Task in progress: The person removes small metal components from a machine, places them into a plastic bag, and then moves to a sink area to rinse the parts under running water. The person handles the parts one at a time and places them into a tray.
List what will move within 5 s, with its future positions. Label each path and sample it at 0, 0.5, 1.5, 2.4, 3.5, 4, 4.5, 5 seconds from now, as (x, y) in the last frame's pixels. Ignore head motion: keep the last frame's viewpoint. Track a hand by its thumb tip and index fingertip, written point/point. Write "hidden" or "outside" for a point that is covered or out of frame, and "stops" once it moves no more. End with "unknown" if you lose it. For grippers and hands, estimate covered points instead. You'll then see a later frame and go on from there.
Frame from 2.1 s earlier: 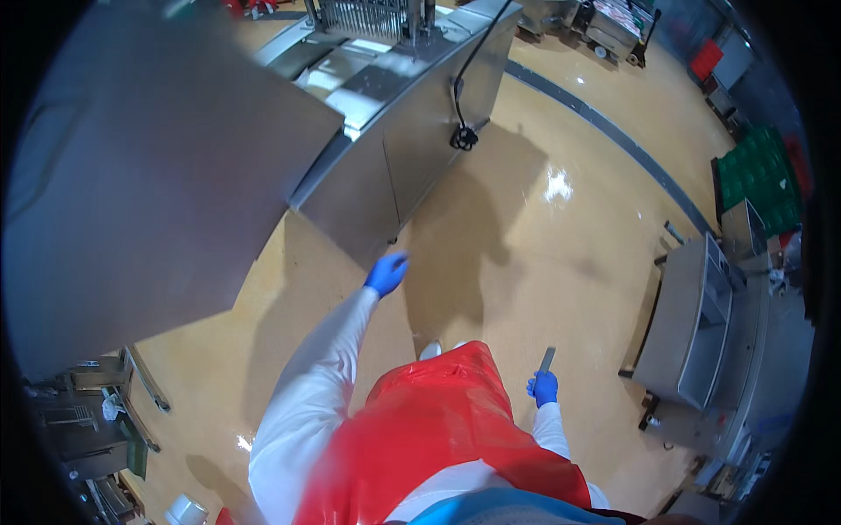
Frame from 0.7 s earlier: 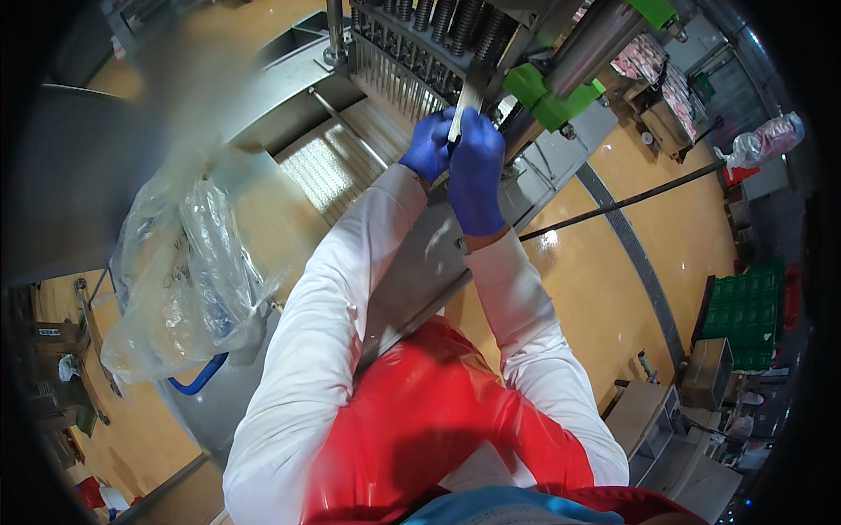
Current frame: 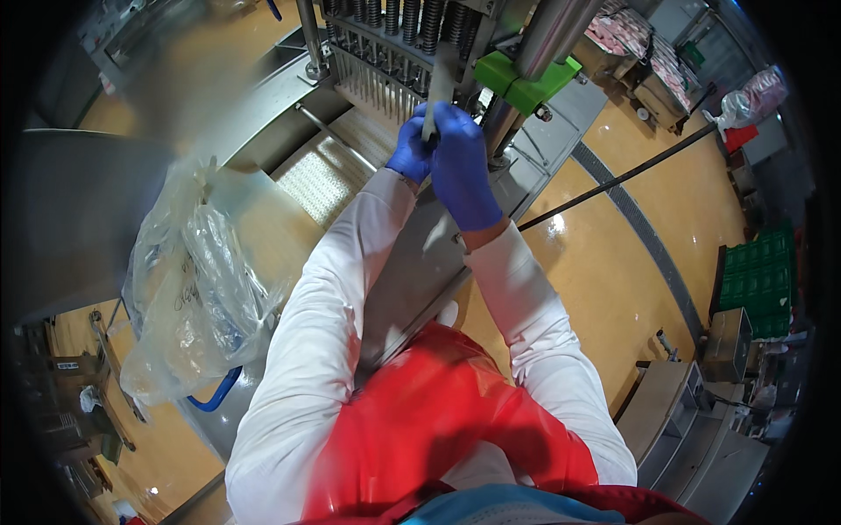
flat metal file: (439, 89) (473, 69) (461, 79) (490, 82) (458, 77) (508, 150) (492, 224) (487, 209)
left hand: (434, 117)/(443, 111) (455, 126)/(461, 124) (455, 111)/(460, 114) (480, 126)/(478, 126) (422, 148)/(426, 143) (449, 149)/(443, 142) (431, 172)/(425, 166) (396, 186)/(392, 186)
right hand: (438, 103)/(420, 112) (465, 113)/(476, 65) (473, 108)/(477, 70) (491, 114)/(491, 84) (473, 107)/(472, 72) (525, 189)/(523, 154) (515, 244)/(511, 226) (516, 213)/(507, 194)

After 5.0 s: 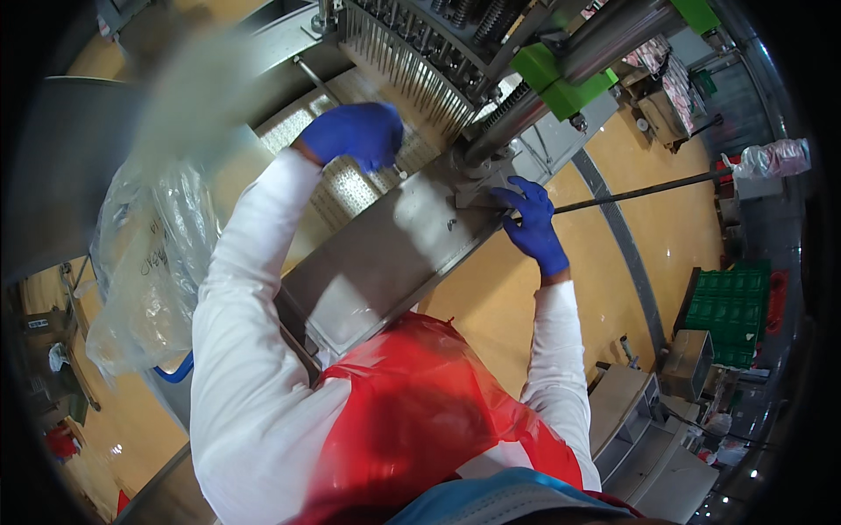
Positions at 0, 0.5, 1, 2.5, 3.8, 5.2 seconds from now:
thin metal injector needle: hidden (532, 207) (540, 270) (509, 170) (391, 349) (478, 215)
left hand: (394, 164)/(389, 163) (475, 57)/(486, 52) (475, 65)/(483, 55) (501, 138)/(496, 130) (388, 387)/(366, 376) (448, 231)/(447, 218)
right hand: (512, 209)/(507, 189) (526, 208)/(508, 204) (537, 272)/(525, 265) (521, 199)/(528, 187) (413, 346)/(401, 339) (497, 228)/(494, 217)

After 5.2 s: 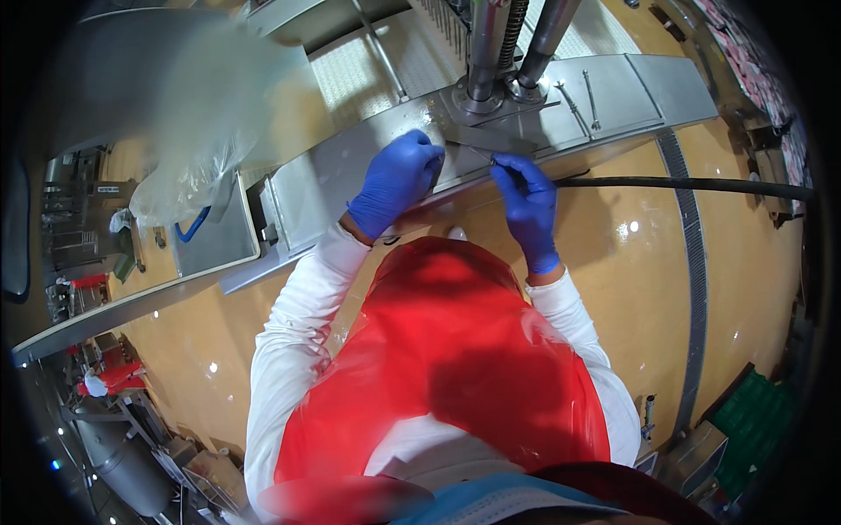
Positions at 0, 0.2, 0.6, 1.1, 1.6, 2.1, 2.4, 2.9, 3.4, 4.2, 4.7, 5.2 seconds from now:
flat metal file: (489, 139) (489, 139) (489, 139) (489, 139) (489, 139) (489, 139) (488, 138) (487, 136) (427, 106) (429, 115) stops
thin metal injector needle: (478, 154) (465, 154) (438, 129) (437, 131) (443, 152) (426, 166) (420, 161) stops
left hand: (438, 161)/(441, 147) (425, 139)/(431, 131) (397, 124)/(406, 107) (404, 118)/(422, 98) (378, 104)/(380, 59) (392, 136)/(373, 77) (327, 104)/(322, 89) outside outside outside outside outside
right hand: (494, 173)/(494, 159) (480, 173)/(483, 162) (460, 149)/(464, 135) (453, 153)/(453, 147) (457, 165)/(460, 155) (443, 174)/(443, 164) (438, 164)/(435, 149) (509, 142)/(518, 132) (453, 120)/(452, 102) outside outside outside

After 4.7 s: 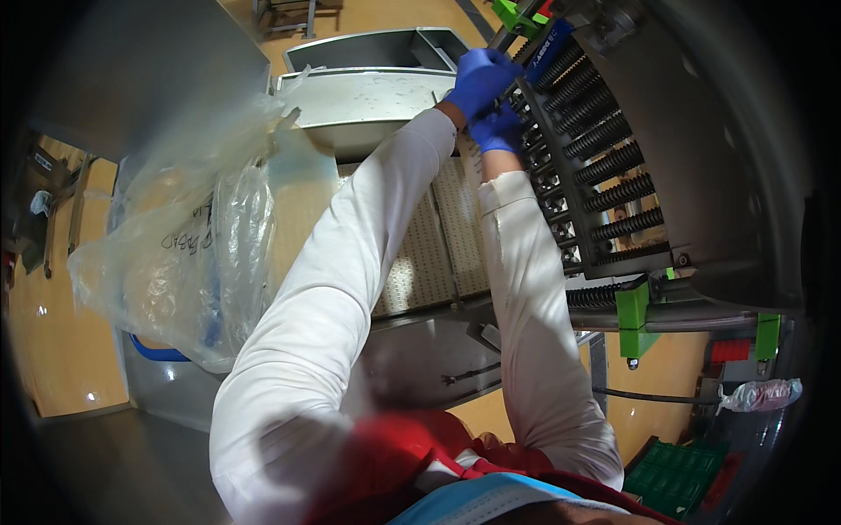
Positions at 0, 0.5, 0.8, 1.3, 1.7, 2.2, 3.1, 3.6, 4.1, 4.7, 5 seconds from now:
blue-handled tool: (547, 50) (528, 49) (529, 54) (545, 59) (540, 51) (535, 47) (537, 41) (536, 40) (538, 47) stops
left hand: (524, 74)/(509, 78) (517, 65)/(496, 65) (522, 71)/(509, 65) (500, 61)/(502, 52) (508, 76)/(512, 67) (502, 71)/(507, 60) (520, 61)/(503, 55) (516, 73)/(515, 64) (527, 75)/(516, 65) (520, 79)/(510, 68) (526, 70)/(507, 59)

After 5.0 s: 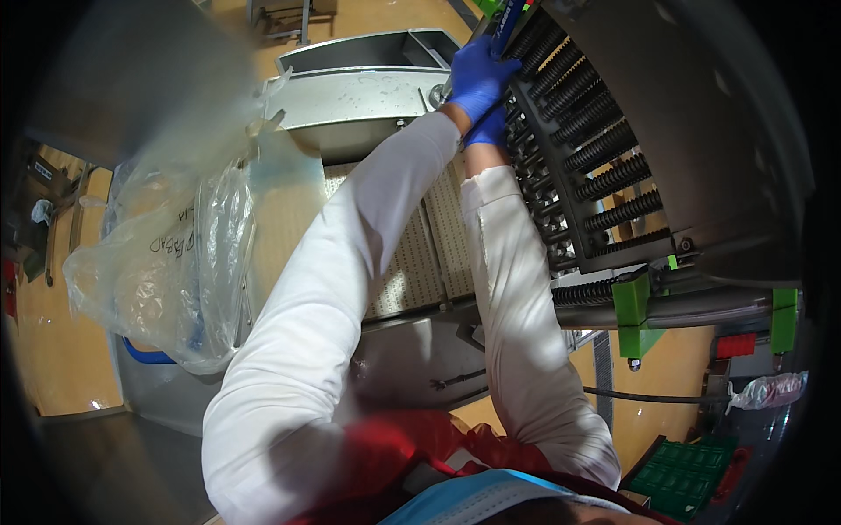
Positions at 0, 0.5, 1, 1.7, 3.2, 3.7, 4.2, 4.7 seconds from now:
thin metal injector needle: hidden hidden hidden hidden hidden (423, 173) (499, 370) (560, 450)
left hand: (521, 67)/(502, 56) (511, 56)/(496, 50) (511, 67)/(507, 57) (509, 41)/(507, 42) (507, 161)/(510, 157) (491, 109)/(490, 108) (503, 85)/(501, 82) (558, 422)/(557, 421)
right hand: (491, 79)/(480, 63) (487, 89)/(478, 75) (491, 85)/(479, 65) (489, 101)/(478, 92) (451, 133)/(444, 126) (435, 166)/(429, 169) (489, 398)/(495, 376) (553, 470)/(564, 469)

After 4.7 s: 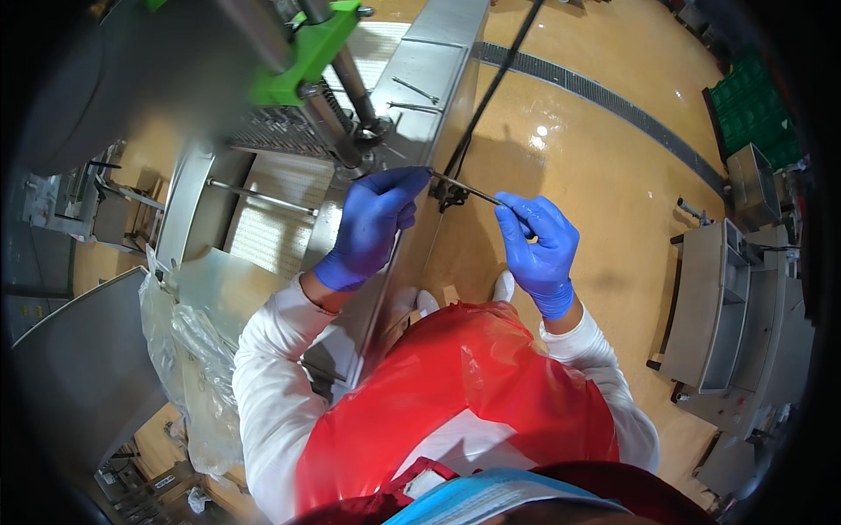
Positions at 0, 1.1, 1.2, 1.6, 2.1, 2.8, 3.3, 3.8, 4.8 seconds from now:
thin metal injector needle: (469, 189) (492, 204) (479, 210) (427, 237) (405, 268) (387, 297) (370, 298) (368, 311) hidden
left hand: (417, 177)/(429, 175) (462, 222)/(448, 184) (444, 227)/(431, 189) (390, 252)/(397, 217) (353, 269)/(333, 226) (331, 288)/(283, 268) (329, 300)/(302, 281) (342, 324)/(327, 302) (339, 214)/(336, 199)
right hand: (500, 208)/(503, 196) (522, 209)/(525, 198) (511, 213)/(513, 203) (459, 230)/(458, 239) (432, 262)/(433, 268) (407, 290)/(409, 293) (391, 289)/(391, 290) (388, 292)/(399, 298) (498, 207)/(495, 203)

